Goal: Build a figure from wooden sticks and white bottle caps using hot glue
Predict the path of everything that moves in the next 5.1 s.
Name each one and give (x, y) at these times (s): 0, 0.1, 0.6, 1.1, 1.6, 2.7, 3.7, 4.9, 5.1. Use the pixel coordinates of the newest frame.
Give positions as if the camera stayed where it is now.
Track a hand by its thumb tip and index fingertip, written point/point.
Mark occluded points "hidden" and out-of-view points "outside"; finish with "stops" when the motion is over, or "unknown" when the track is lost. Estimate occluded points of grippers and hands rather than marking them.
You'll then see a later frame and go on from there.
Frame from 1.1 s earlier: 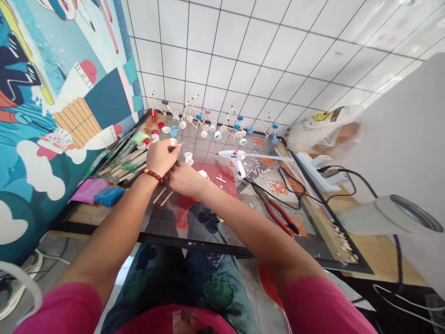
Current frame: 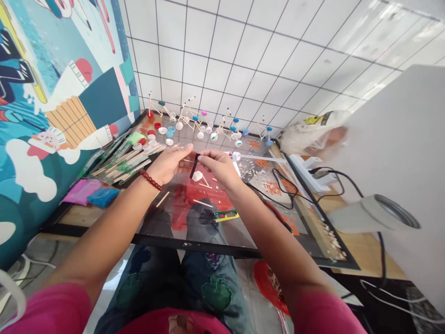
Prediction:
black strip: (194, 166) (197, 168) (197, 172) (193, 172) (201, 183) (202, 169) (196, 159) (178, 191) (178, 191)
short wooden stick: (203, 203) (203, 203) (203, 203) (205, 195) (218, 178) (223, 188) hidden (180, 152) (184, 158)
left hand: (198, 149)/(195, 156) (205, 161)/(199, 162) (208, 169)/(202, 170) (208, 166)/(202, 166) (216, 178)/(213, 179) (208, 170)/(207, 166) (198, 165)/(198, 159) (181, 137)/(181, 143) (187, 145)/(184, 149)
right hand: (198, 157)/(198, 158) (202, 158)/(203, 158) (218, 165)/(218, 169) (209, 196)/(209, 200) (217, 186)/(213, 180) (229, 191)/(223, 191) (227, 188)/(224, 188) (220, 179)/(219, 181) (222, 182)/(218, 183)

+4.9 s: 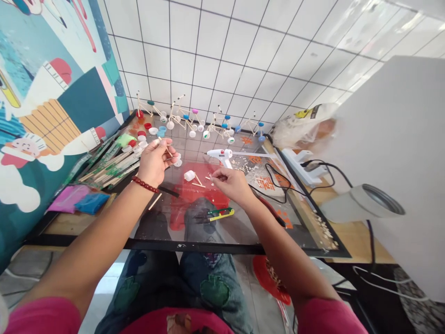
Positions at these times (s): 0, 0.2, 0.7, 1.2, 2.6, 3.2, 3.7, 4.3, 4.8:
short wooden stick: (169, 152) (174, 158) (183, 171) (183, 165) (176, 151) (188, 163) stops
left hand: (169, 137)/(170, 143) (176, 145)/(173, 150) (194, 179)/(188, 178) (199, 175)/(193, 167) (178, 157)/(180, 157) (192, 164)/(192, 164) stops
right hand: (212, 178)/(211, 179) (214, 180)/(211, 181) (207, 187)/(206, 190) (208, 184)/(209, 181) (225, 168)/(233, 160) (221, 163)/(220, 157) (223, 169)/(220, 163) (219, 171)/(218, 163) (219, 171)/(218, 163)

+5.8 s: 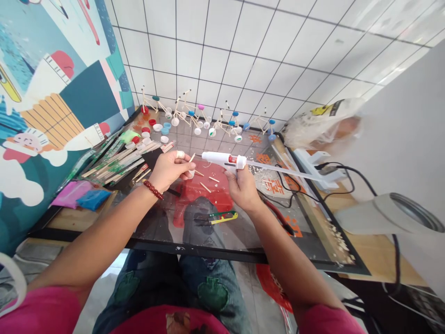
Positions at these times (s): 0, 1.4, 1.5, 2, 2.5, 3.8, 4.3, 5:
short wooden stick: (191, 161) (189, 163) (189, 162) (189, 164) (189, 162) (194, 158) (220, 161) (215, 166)
left hand: (198, 166)/(191, 162) (192, 162)/(194, 164) (192, 161)/(194, 164) (193, 161)/(195, 165) (191, 162)/(194, 165) (198, 156)/(198, 158) (176, 181)/(177, 179) (187, 185)/(188, 186)
right hand: (225, 173)/(225, 162) (224, 173)/(223, 160) (224, 172)/(223, 160) (224, 172)/(222, 160) (224, 172)/(223, 162) (217, 169)/(220, 164) (217, 168)/(218, 169) (215, 173)/(214, 174)

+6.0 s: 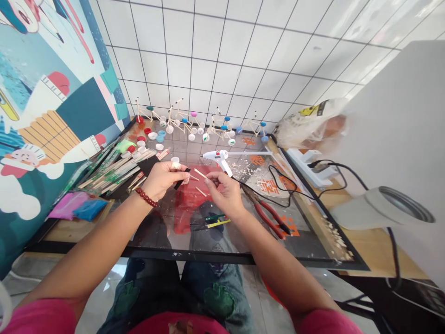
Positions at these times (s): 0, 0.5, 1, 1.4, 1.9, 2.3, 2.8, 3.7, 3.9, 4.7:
black strip: (181, 180) (184, 185) (185, 185) (186, 185) (186, 186) (188, 186) (188, 186) (189, 184) stops
left hand: (193, 176)/(188, 171) (195, 177)/(192, 175) (196, 178)/(193, 176) (196, 179)/(193, 176) (197, 179)/(193, 176) (197, 179)/(195, 173) (197, 180)/(196, 176) (197, 179)/(195, 174) (196, 179)/(195, 175) (198, 180)/(194, 178)

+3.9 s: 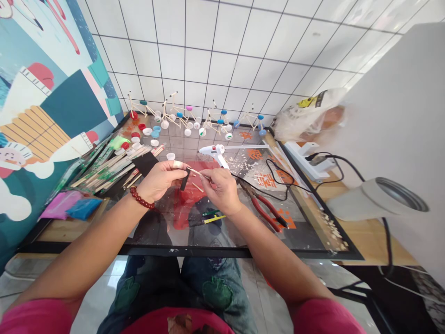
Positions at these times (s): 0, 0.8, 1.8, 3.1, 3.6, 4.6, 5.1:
black strip: (185, 180) (185, 180) (185, 179) (186, 178) (184, 178) (184, 174) (192, 166)
left hand: (191, 174)/(190, 171) (193, 175)/(190, 174) (191, 175)/(189, 175) (193, 177)/(192, 173) (193, 179)/(189, 172) (193, 168)/(191, 168) (189, 163)/(188, 169)

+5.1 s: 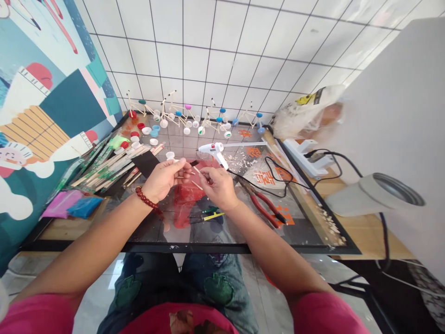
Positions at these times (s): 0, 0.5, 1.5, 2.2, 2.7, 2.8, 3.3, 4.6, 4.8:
black strip: (191, 164) (186, 163) (194, 163) (200, 166) (188, 155) (185, 154) (187, 157) (194, 162) (194, 162)
short wooden stick: (197, 172) (196, 169) (195, 175) (184, 163) (173, 151) (169, 151) (172, 154) (177, 160) (177, 159)
yellow and green snips: (211, 213) (211, 213) (211, 213) (211, 213) (211, 213) (211, 213) (205, 214) (201, 179) (202, 181)
left hand: (189, 161)/(188, 167) (190, 169)/(187, 166) (195, 175)/(192, 175) (195, 171)/(191, 171) (181, 159)/(179, 158) (180, 158)/(177, 158) (181, 159)/(178, 161) (188, 165)/(183, 166) (188, 166)/(183, 166)
right hand: (201, 176)/(198, 175) (197, 175)/(196, 176) (196, 175)/(196, 173) (199, 170)/(199, 175) (220, 190)/(217, 192) (228, 195)/(225, 192) (211, 218)/(207, 210) (203, 183)/(198, 180) (202, 184)/(197, 180)

